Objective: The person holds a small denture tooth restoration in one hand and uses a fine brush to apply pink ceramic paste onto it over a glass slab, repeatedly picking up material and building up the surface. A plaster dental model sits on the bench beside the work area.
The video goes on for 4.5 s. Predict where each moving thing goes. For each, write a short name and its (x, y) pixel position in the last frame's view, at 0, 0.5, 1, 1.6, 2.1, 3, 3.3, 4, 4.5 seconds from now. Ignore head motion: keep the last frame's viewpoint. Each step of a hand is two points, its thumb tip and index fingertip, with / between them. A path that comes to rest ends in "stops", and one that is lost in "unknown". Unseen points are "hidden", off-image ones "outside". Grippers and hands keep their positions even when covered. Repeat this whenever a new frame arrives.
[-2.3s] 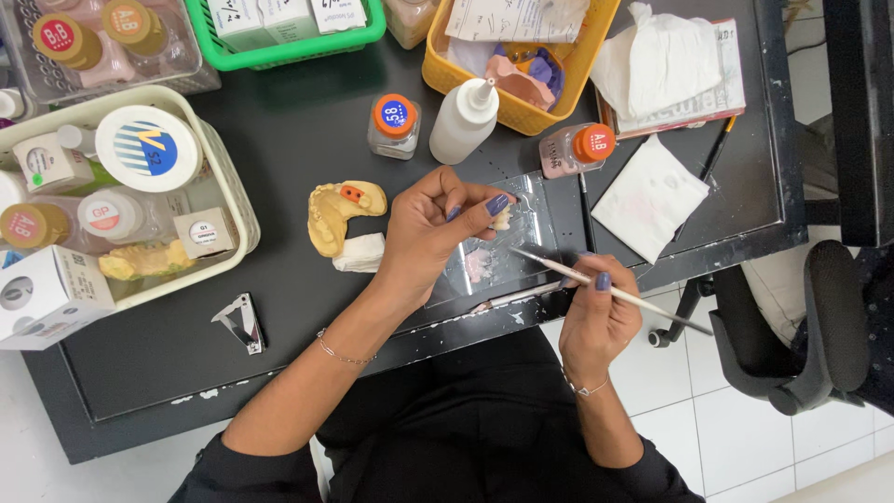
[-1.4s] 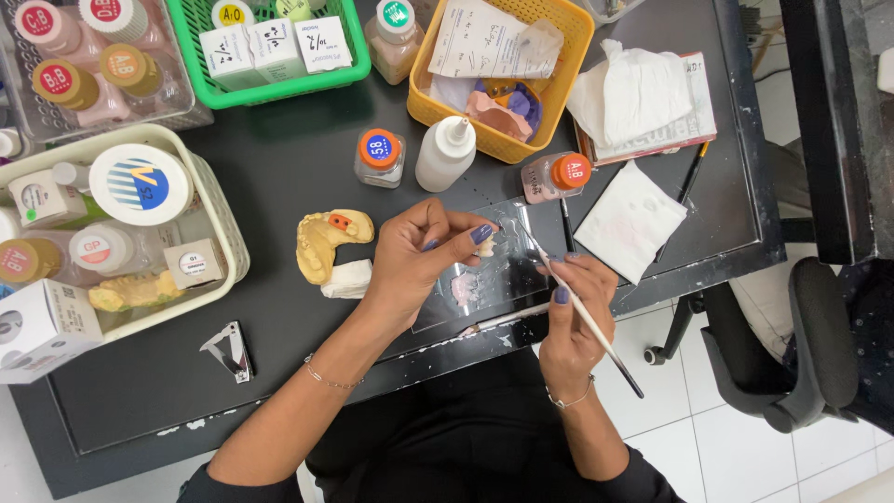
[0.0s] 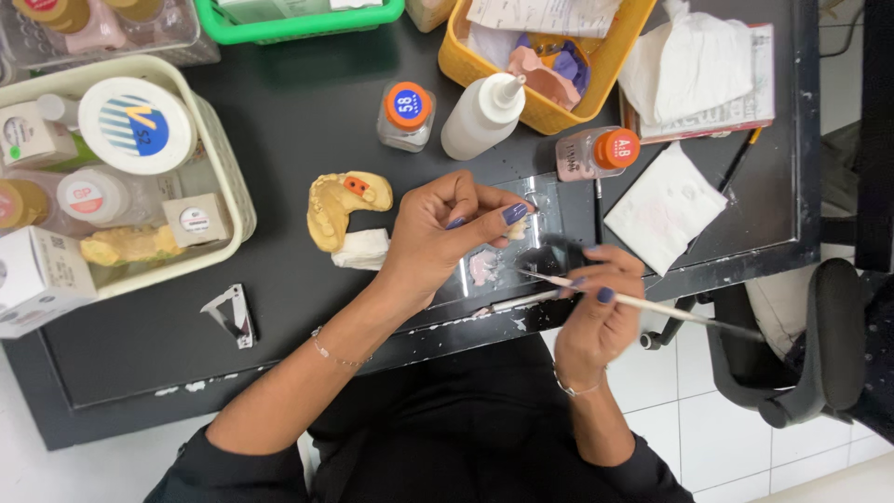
fine white-handled brush: (640, 303) (665, 259) (642, 256) (750, 253) (730, 263) (617, 251) (620, 245) (626, 253) (605, 339)
right hand: (609, 287)/(590, 280) (627, 231)/(616, 234) (590, 222)/(588, 224) (704, 222)/(694, 223) (684, 232)/(680, 228) (561, 247)/(554, 251) (556, 240)/(552, 244) (562, 243)/(561, 250) (547, 302)/(553, 304)

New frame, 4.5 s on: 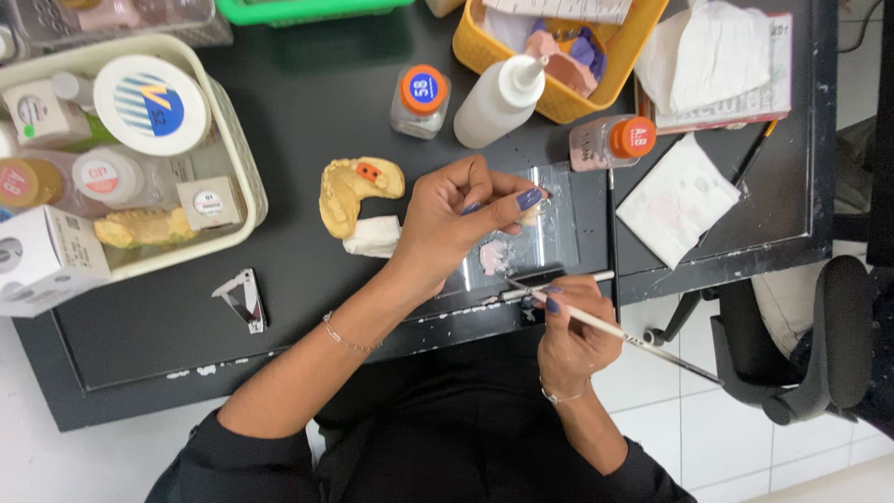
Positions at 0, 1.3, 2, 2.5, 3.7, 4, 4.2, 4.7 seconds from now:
small denture tooth restoration: (529, 214) (531, 208) (539, 227) (547, 241) (551, 246) (551, 246) (553, 247) (553, 253)
fine white-handled brush: (612, 330) (598, 323) (675, 341) (659, 340) (662, 350) (653, 359) (656, 363) (660, 361)
left hand: (519, 202)/(472, 211) (519, 194)/(470, 204) (527, 212)/(480, 213) (534, 229)/(497, 217) (538, 239)/(503, 220) stops
right hand: (555, 293)/(560, 295) (548, 293)/(553, 287) (642, 318)/(646, 302) (618, 303)/(626, 291) (619, 308)/(630, 299) (607, 310)/(620, 304) (611, 317)/(627, 313) (612, 310)/(627, 307)

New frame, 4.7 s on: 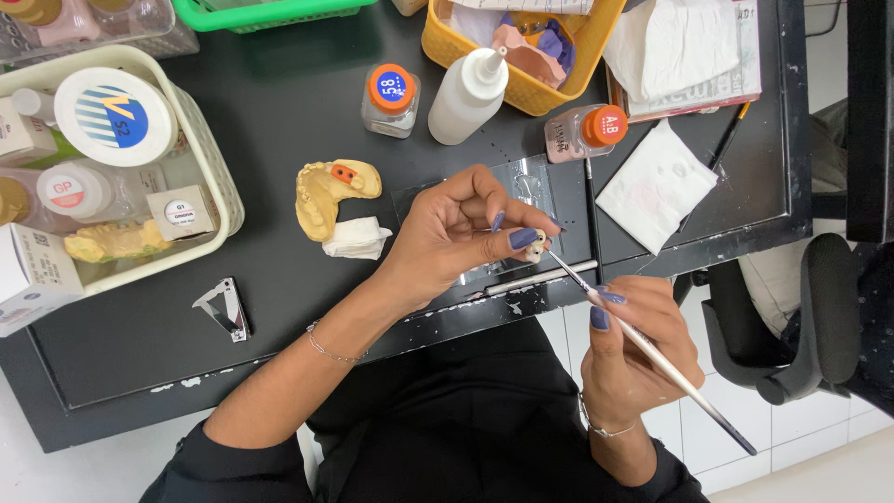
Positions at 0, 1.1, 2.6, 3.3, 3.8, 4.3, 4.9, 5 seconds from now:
small denture tooth restoration: (535, 247) (534, 246) (526, 230) (522, 226) (519, 228) (522, 244) (537, 283) (537, 284)
fine white-handled brush: (648, 349) (646, 353) (612, 276) (612, 259) (664, 317) (674, 308) (704, 307) (708, 307)
left hand: (518, 237)/(489, 221) (518, 237)/(489, 221) (511, 217)/(480, 206) (507, 213)/(477, 203) (505, 218)/(477, 203) (508, 229)/(499, 214) (526, 263)/(536, 244) (528, 263)/(536, 241)
right hand: (598, 301)/(613, 298) (596, 304)/(611, 300) (562, 257)/(551, 258) (586, 251)/(566, 253) (647, 303)/(629, 277) (664, 304)/(640, 295) (662, 300)/(670, 292) (667, 297)/(674, 290)

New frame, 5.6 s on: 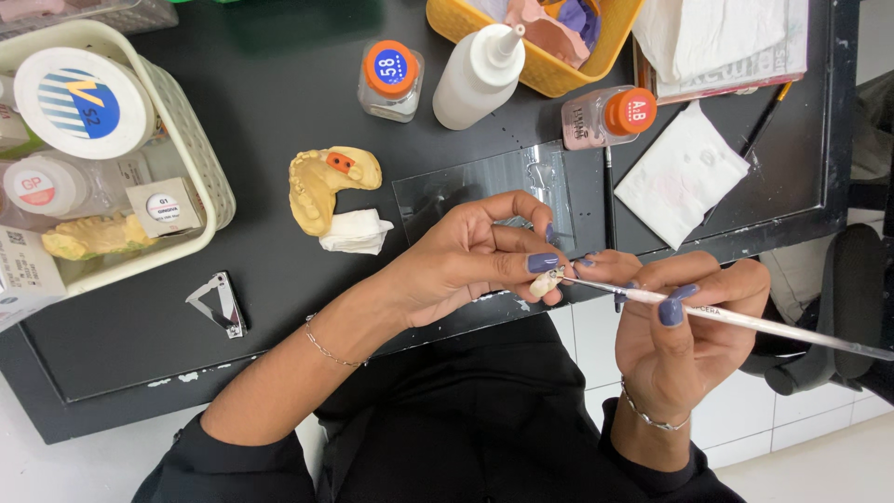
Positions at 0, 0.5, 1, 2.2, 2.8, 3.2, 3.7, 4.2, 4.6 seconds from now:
fine white-handled brush: (726, 317) (706, 356) (698, 380) (692, 387) (692, 390) (694, 394) (697, 394) stops
left hand: (536, 260)/(546, 233) (531, 257)/(529, 225) (531, 255)/(526, 221) (537, 260)/(528, 229) stops
right hand: (671, 296)/(685, 295) (684, 340)/(684, 308) (671, 358)/(676, 340) (664, 362)/(673, 344) (665, 366)/(676, 346) (666, 371)/(675, 346) (670, 369)/(678, 349) stops

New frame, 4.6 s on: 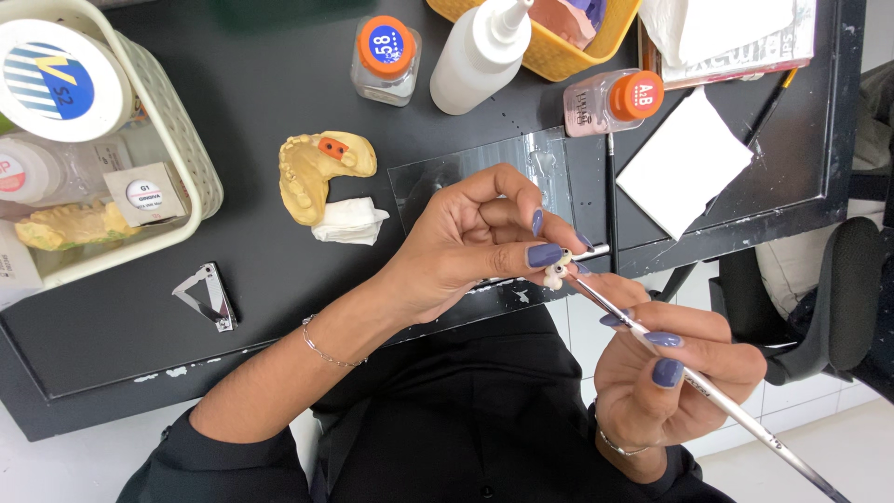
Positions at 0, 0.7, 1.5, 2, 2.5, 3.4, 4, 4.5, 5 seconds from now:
small denture tooth restoration: (557, 270) (556, 271) (556, 271) (555, 270) (556, 271) (559, 273) (558, 274) (537, 240) (530, 195)
fine white-handled brush: (705, 387) (705, 388) (703, 390) (704, 391) (706, 391) (708, 392) (705, 393) (685, 349) (690, 326)
left hand: (541, 253)/(533, 222) (539, 253)/(533, 220) (539, 253)/(531, 222) (542, 254)/(533, 222) (541, 253)/(535, 220) (543, 256)/(534, 224) (545, 256)/(535, 226) (516, 225)/(509, 198) (512, 190)/(531, 157)
right hand: (675, 362)/(680, 343) (673, 362)/(678, 344) (669, 361)/(676, 341) (674, 362)/(681, 345) (674, 363)/(681, 346) (673, 364)/(681, 347) (676, 367)/(681, 348) (633, 314)/(655, 302) (641, 280)/(622, 262)

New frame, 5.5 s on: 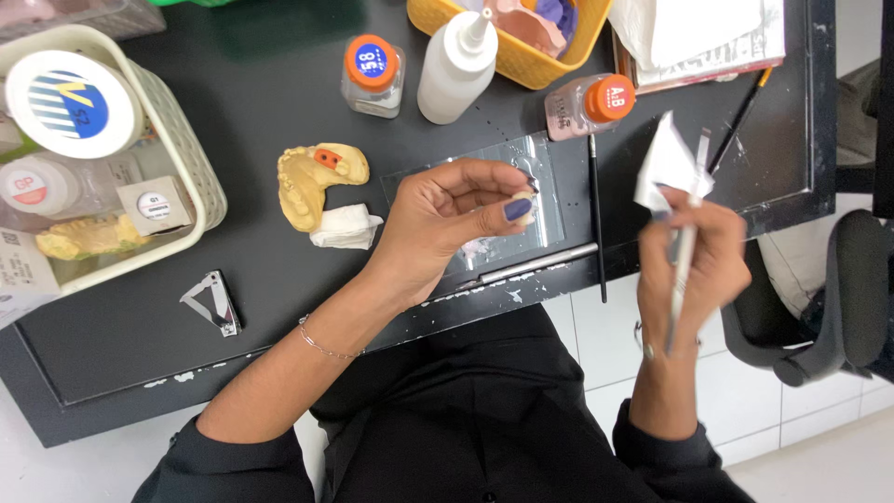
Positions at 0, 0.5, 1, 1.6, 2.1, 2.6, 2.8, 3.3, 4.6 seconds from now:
small denture tooth restoration: (524, 210) (542, 231) (547, 242) stops
fine white-handled brush: (686, 243) (611, 316) (588, 311) (816, 285) (713, 394) (702, 385) (700, 382) (707, 383) (710, 382)
folded white tissue: (669, 166) (563, 238) (548, 228) (720, 226) (674, 176) stops
left hand: (514, 210)/(521, 181) (531, 247)/(529, 217) (535, 255)/(527, 232) (541, 248)/(544, 218) (537, 255)/(533, 226) (538, 255)/(534, 227) (538, 255)/(533, 226) (538, 257)/(533, 228) (539, 263)/(538, 228)
right hand: (661, 207)/(674, 209) (575, 290)/(600, 288) (554, 299)/(575, 295) (783, 255)/(817, 255) (680, 388)/(658, 334) (659, 365)/(636, 322) (656, 360)/(633, 318) (658, 361)/(636, 322) (662, 358)/(641, 318)

